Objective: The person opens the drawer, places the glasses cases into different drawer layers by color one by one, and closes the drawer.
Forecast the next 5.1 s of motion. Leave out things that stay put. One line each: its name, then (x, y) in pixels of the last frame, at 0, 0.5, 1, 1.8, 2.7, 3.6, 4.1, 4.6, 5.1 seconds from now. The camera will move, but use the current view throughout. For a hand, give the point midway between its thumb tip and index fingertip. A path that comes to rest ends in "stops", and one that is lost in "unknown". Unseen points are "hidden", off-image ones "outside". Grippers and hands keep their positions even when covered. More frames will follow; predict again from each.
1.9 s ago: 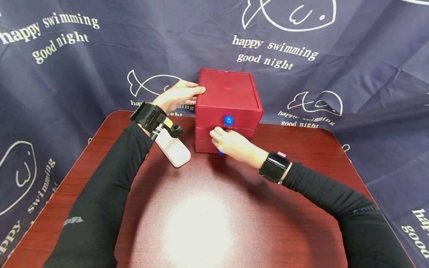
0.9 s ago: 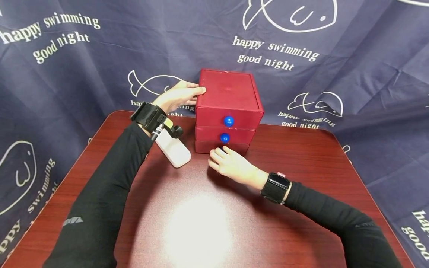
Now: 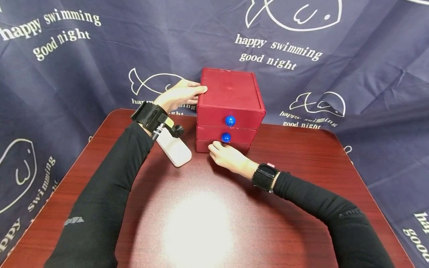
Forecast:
red drawer with blue knob: (218, 147) (221, 149) (223, 157) (222, 167) stops
left hand: (203, 87) (203, 87) (203, 87) (203, 86) (203, 87) (193, 82) (182, 113) (175, 141) (172, 147)
right hand: (212, 151) (211, 155) (212, 172) (210, 196) (216, 201) (257, 85) (258, 88) stops

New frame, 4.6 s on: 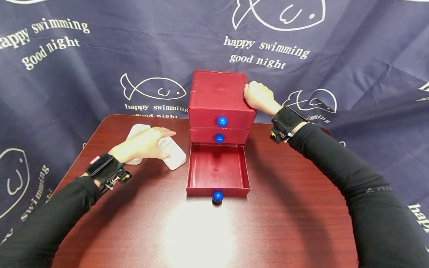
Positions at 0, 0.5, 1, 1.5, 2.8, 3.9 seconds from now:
white glasses case: (170, 151) (170, 151) (171, 151) (171, 152) (165, 152) (197, 142)
left hand: (167, 144) (165, 150) (164, 152) (166, 155) (167, 155) (207, 148)

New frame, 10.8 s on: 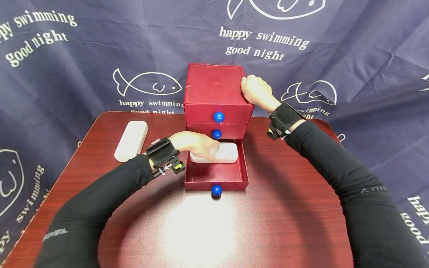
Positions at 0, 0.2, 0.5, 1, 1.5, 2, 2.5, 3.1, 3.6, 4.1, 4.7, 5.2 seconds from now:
left hand: (211, 158) (209, 157) (197, 152) (174, 147) (153, 130) (135, 123) (131, 130) (130, 137) stops

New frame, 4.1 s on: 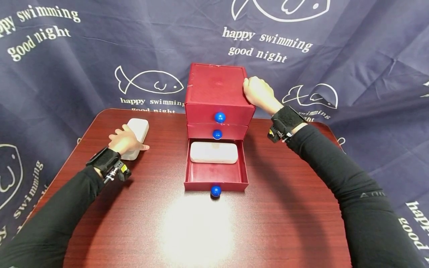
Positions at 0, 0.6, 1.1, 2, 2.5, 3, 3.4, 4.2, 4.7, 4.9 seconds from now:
white glasses case: (135, 138) (135, 137) (138, 135) (141, 142) (146, 152) (153, 148) (165, 151) (194, 156) (206, 159) (208, 160)
left hand: (131, 138) (131, 135) (132, 137) (132, 146) (137, 157) (148, 153) (160, 156) (189, 161) (202, 165) (205, 165)

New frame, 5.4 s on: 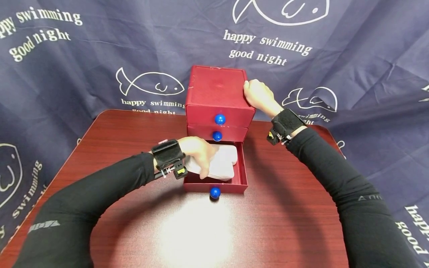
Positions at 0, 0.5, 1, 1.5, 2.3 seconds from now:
white glasses case: (209, 165) (213, 168) (216, 169) stops
left hand: (204, 171) (207, 176) (211, 176) (213, 174) (209, 177)

